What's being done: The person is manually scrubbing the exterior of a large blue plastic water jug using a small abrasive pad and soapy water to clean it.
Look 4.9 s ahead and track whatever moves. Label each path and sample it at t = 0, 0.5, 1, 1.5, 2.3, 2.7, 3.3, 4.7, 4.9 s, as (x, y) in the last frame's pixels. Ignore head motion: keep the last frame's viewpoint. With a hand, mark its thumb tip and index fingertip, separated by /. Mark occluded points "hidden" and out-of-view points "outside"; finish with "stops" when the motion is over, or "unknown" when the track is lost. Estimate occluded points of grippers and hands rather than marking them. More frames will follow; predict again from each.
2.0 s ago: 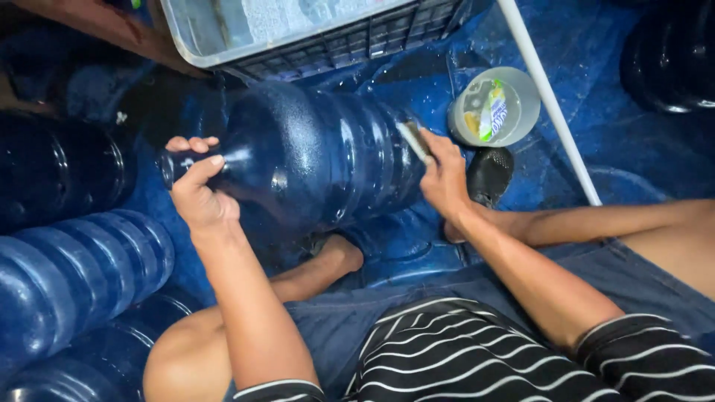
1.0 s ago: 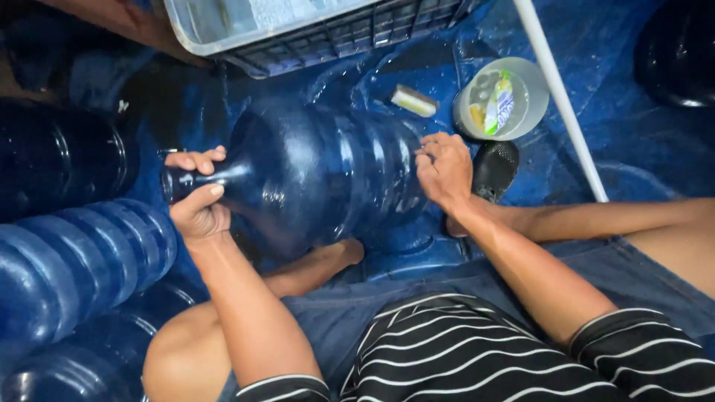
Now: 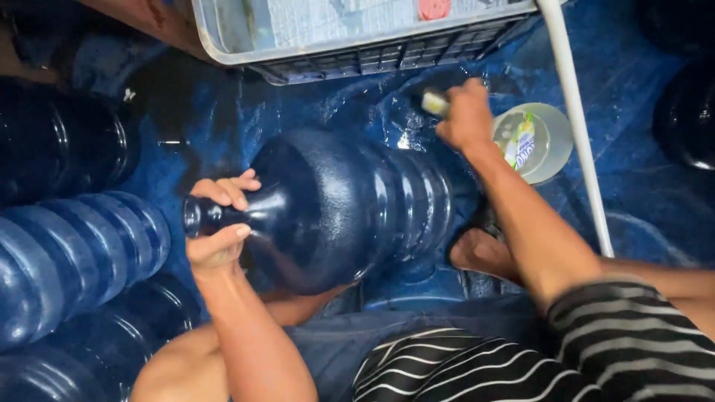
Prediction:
large blue plastic water jug: (341, 209) (362, 214) (380, 209) (370, 202) (367, 201) (374, 197) (481, 207) (428, 202) (423, 222)
small scrub brush with white bristles: (440, 105) (519, 153) (508, 162) (401, 226) (382, 278) (545, 142) (686, 180) (392, 291) (466, 160)
left hand: (254, 234)/(223, 206) (283, 195)/(254, 178) (342, 169)/(301, 146) (334, 160)/(303, 149) (290, 153)/(285, 164) (120, 195)/(143, 205) (255, 173)/(263, 173) (316, 176)/(326, 130) (341, 193)/(350, 149)
right hand: (444, 126)/(450, 103) (512, 161)/(525, 144) (504, 171)/(509, 141) (425, 242)/(386, 218) (400, 298)/(376, 274) (540, 149)/(544, 127) (617, 217)/(684, 121) (461, 298)/(378, 269) (509, 225)/(465, 144)

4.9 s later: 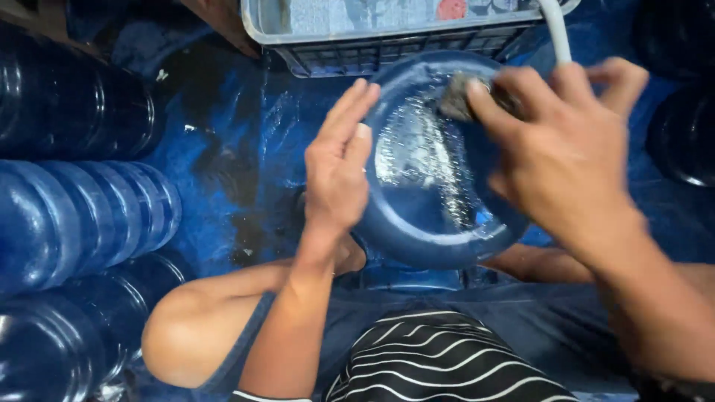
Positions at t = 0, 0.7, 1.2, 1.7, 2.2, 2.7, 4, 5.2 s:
large blue plastic water jug: (433, 160) (398, 156) (378, 133) (388, 138) (401, 150) (396, 151) (396, 153) (382, 138)
small scrub brush with white bristles: (475, 100) (484, 162) (424, 218) (498, 152) (433, 233) (501, 139) (459, 164) (480, 189)
left hand: (364, 127)/(375, 90) (302, 154)/(358, 90) (410, 124)/(351, 59) (426, 142)/(377, 65) (419, 140)/(411, 81) (413, 145)/(408, 83) (419, 152)/(439, 107) (397, 132)/(405, 76)
right hand: (508, 171)/(475, 88) (505, 200)/(479, 155) (447, 246)/(430, 221) (508, 180)/(513, 149) (475, 264)/(423, 227) (511, 164)/(519, 130) (478, 202)/(456, 163) (491, 201)/(496, 177)

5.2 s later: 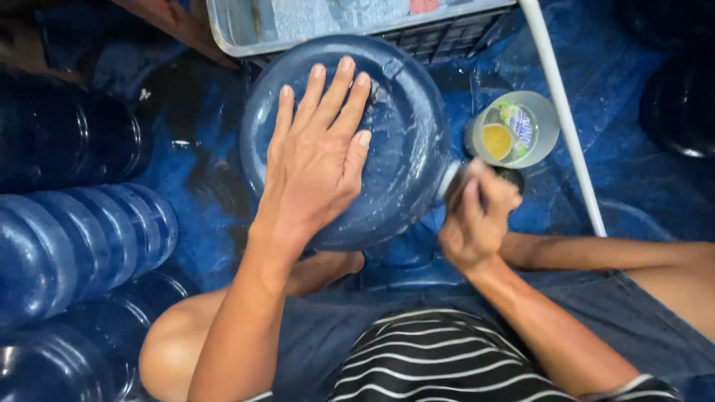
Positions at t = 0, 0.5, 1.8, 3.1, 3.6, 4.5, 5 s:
small scrub brush with white bristles: (456, 183) (425, 208) (382, 220) (424, 225) (457, 159) (454, 155) (409, 219)
left hand: (363, 135)/(364, 76) (368, 136)/(372, 76) (371, 158)/(391, 114) (372, 149)/(367, 94) (370, 139)/(368, 91) (376, 158)/(391, 116) (359, 163)/(390, 128)
right hand: (469, 195)/(471, 170) (444, 236)/(436, 216) (423, 270)/(382, 215) (436, 234)/(429, 227) (451, 183)/(469, 162) (460, 174)/(461, 152) (450, 243)/(407, 218)

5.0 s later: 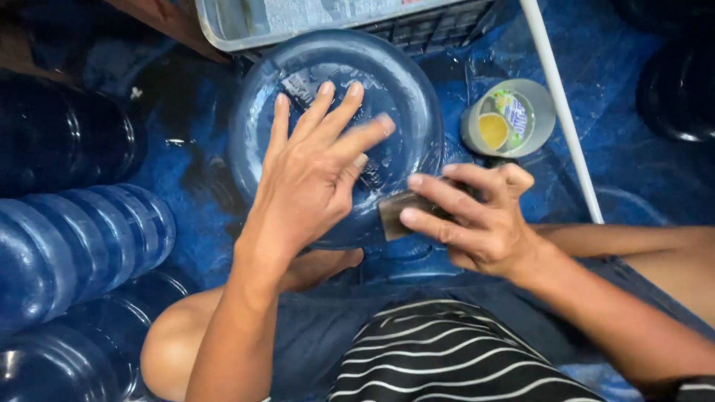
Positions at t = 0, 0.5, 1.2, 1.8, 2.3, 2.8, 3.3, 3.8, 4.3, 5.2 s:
large blue plastic water jug: (337, 140) (344, 143) (332, 121) (329, 126) (340, 129) (347, 145) (343, 150) (323, 135) (317, 125) (315, 119)
small scrub brush with white bristles: (408, 212) (415, 145) (406, 199) (448, 139) (440, 168) (422, 156) (431, 133) (406, 215) (429, 157) (407, 188)
left hand: (357, 157)/(388, 122) (358, 150)/(386, 114) (352, 116)/(344, 63) (347, 119)/(337, 68) (374, 139)/(379, 91) (375, 153)/(394, 116) (361, 158)/(364, 102) (348, 139)/(344, 86) (342, 114)/(327, 66) (349, 118)/(343, 66)
right hand: (449, 236)/(406, 211) (454, 177)/(402, 142) (425, 209)/(437, 186) (440, 164)/(462, 144) (452, 205)/(456, 168) (450, 193)/(421, 164) (475, 152)/(434, 133) (411, 230)/(410, 220) (423, 178)/(443, 158) (414, 203)/(419, 189)

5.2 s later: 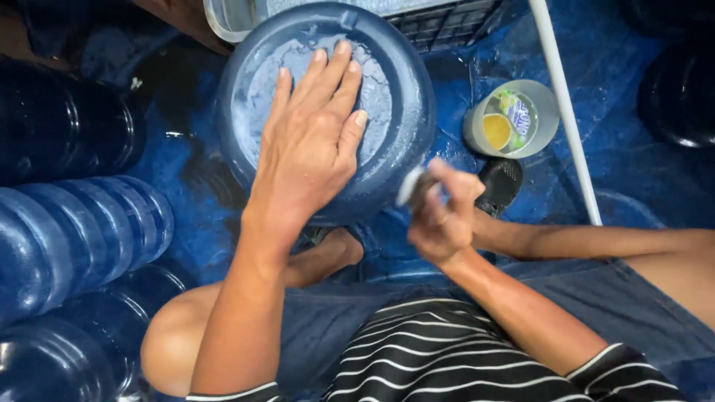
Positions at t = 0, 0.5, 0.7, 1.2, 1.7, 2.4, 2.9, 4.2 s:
large blue plastic water jug: (327, 115) (340, 130) (351, 140) (344, 141) (336, 130) (325, 125) (325, 129) (339, 142)
small scrub brush with white bristles: (417, 188) (400, 156) (444, 109) (400, 202) (441, 164) (402, 206) (439, 144) (430, 108)
left hand: (361, 116)/(357, 62) (371, 137)/(381, 92) (371, 148)/(395, 107) (360, 144)/(369, 87) (355, 125)/(349, 74) (343, 118)/(339, 67) (342, 131)/(352, 79) (363, 149)/(385, 108)
right hand: (423, 202)/(430, 188) (447, 185)/(403, 170) (473, 131)/(441, 106) (449, 241)/(405, 196) (447, 184)/(457, 166) (415, 233)/(409, 216) (433, 167)/(452, 143) (470, 136)/(429, 106)

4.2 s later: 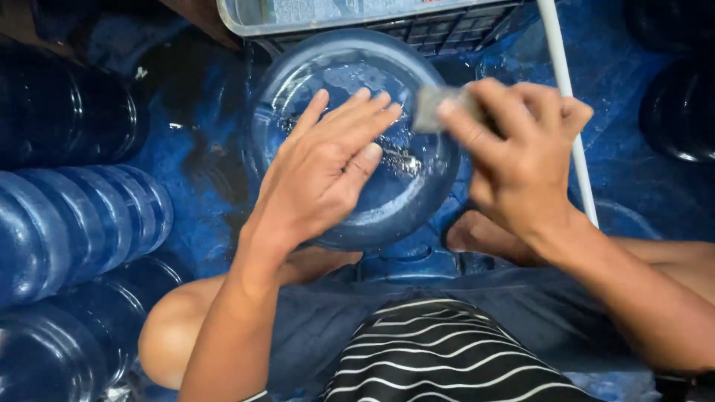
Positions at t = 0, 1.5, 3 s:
large blue plastic water jug: (353, 140) (338, 136) (347, 149)
small scrub brush with white bristles: (445, 109) (426, 210) (327, 137)
left hand: (377, 147)/(400, 108) (384, 169)/(386, 162) (266, 188)/(212, 68)
right hand: (483, 139)/(444, 107) (443, 231)/(430, 213) (358, 171)/(314, 140)

